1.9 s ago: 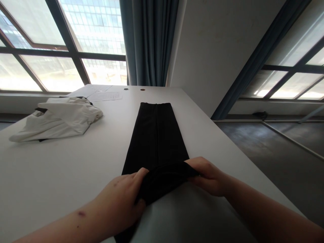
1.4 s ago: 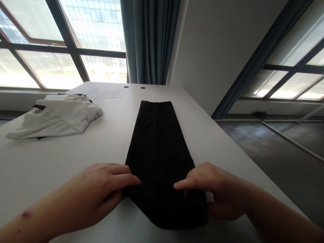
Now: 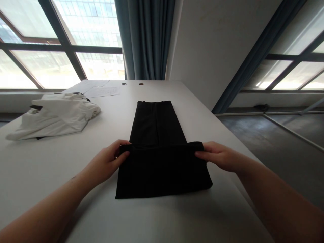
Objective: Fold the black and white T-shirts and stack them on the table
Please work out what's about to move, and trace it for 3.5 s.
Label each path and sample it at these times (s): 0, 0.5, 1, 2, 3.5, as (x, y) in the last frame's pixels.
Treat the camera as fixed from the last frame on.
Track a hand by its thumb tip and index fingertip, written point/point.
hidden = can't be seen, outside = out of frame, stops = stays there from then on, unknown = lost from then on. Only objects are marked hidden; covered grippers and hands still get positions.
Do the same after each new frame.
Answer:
left hand: (129, 152)/(130, 146) (130, 152)/(130, 142) (144, 177)/(151, 161) (133, 145)/(137, 136) (136, 106)/(133, 94)
right hand: (191, 153)/(191, 161) (189, 156)/(194, 155) (197, 186)/(203, 178) (181, 144)/(176, 135) (176, 108)/(175, 96)

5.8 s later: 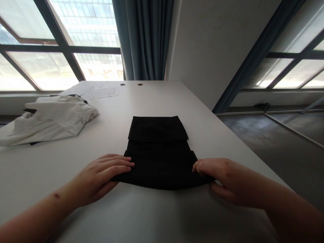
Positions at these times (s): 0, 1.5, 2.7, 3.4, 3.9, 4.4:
left hand: (116, 178)/(132, 170) (128, 142)/(130, 137) (139, 143)/(141, 133) (134, 136)/(139, 135) (133, 135)/(135, 138) (133, 135)/(134, 139)
right hand: (214, 184)/(196, 179) (184, 138)/(181, 135) (177, 143)/(173, 133) (180, 139)/(178, 130) (180, 140)/(180, 134) (180, 140)/(181, 137)

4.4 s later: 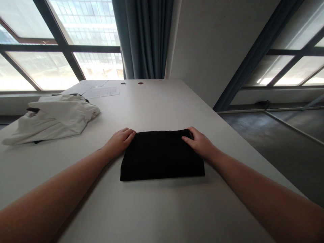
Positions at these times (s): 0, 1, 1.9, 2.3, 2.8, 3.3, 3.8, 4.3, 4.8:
black T-shirt: (162, 155) (161, 151) (157, 147) (158, 147) stops
left hand: (135, 133)/(136, 136) (135, 129)/(134, 126) (132, 131)/(132, 130) (130, 139)/(135, 134) (135, 141)/(136, 136) stops
right hand: (182, 137)/(183, 134) (185, 132)/(183, 126) (180, 141)/(177, 134) (180, 140)/(178, 133) (180, 141)/(177, 133) (181, 140)/(175, 132) (181, 148)/(174, 140) stops

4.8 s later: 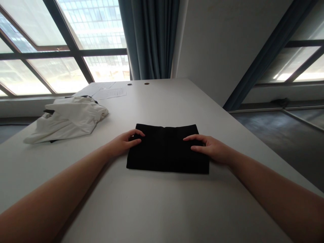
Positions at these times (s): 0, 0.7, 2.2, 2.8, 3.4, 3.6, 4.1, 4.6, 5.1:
black T-shirt: (168, 149) (168, 141) (196, 100) (200, 98) (202, 95) (201, 95) (204, 96) stops
white T-shirt: (70, 119) (70, 119) (70, 119) (70, 119) (70, 119) (70, 119) (65, 119) (63, 119) (138, 132)
left hand: (142, 140)/(143, 137) (140, 133)/(139, 126) (139, 138)/(140, 137) (139, 137)/(139, 137) (139, 137)/(139, 137) (134, 135)/(136, 135) (87, 119)/(78, 123) (73, 113)/(77, 110) (153, 158)/(166, 158)
right hand: (190, 148)/(183, 141) (189, 136)/(185, 133) (205, 117)/(195, 108) (197, 110)/(195, 104) (198, 108)/(197, 100) (198, 108)/(198, 102) (196, 120)/(192, 116) (184, 136)/(176, 132) (184, 126)/(177, 121)

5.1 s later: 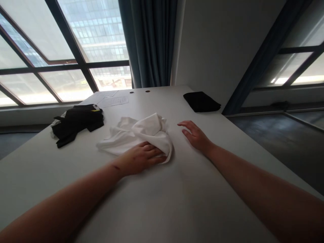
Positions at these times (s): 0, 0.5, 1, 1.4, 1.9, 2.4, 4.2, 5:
white T-shirt: (141, 136) (148, 134) (155, 135) (157, 136) (162, 132) (163, 131) (178, 141) (172, 170)
left hand: (155, 160)/(167, 160) (139, 145)/(143, 135) (143, 149)/(148, 143) (145, 146)/(142, 144) (136, 133)/(134, 129) (140, 137)/(142, 135) (122, 125)/(117, 123) (134, 135)/(135, 131)
right hand: (183, 130)/(177, 126) (177, 143)/(168, 134) (173, 147)/(168, 129) (176, 140)/(173, 143) (185, 127)/(187, 130) (182, 131)/(182, 130) (208, 123)/(210, 128) (178, 168)/(166, 157)

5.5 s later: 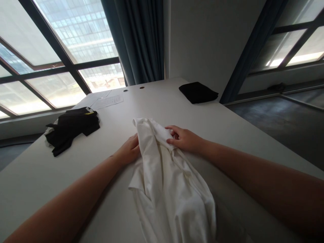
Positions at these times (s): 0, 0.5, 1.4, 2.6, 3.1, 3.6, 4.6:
white T-shirt: (171, 186) (170, 189) (166, 158) (165, 151) (165, 151) (166, 148) (164, 148)
left hand: (145, 142)/(150, 137) (152, 153)/(159, 142) (121, 128)/(122, 121) (127, 136)/(128, 128) (138, 140)/(135, 138) (85, 144)/(81, 146) (83, 144)/(85, 139)
right hand: (167, 141)/(165, 131) (162, 149)/(158, 138) (198, 123)/(193, 123) (190, 126)/(190, 124) (206, 109)/(205, 111) (238, 115)/(237, 109) (203, 123)/(203, 116)

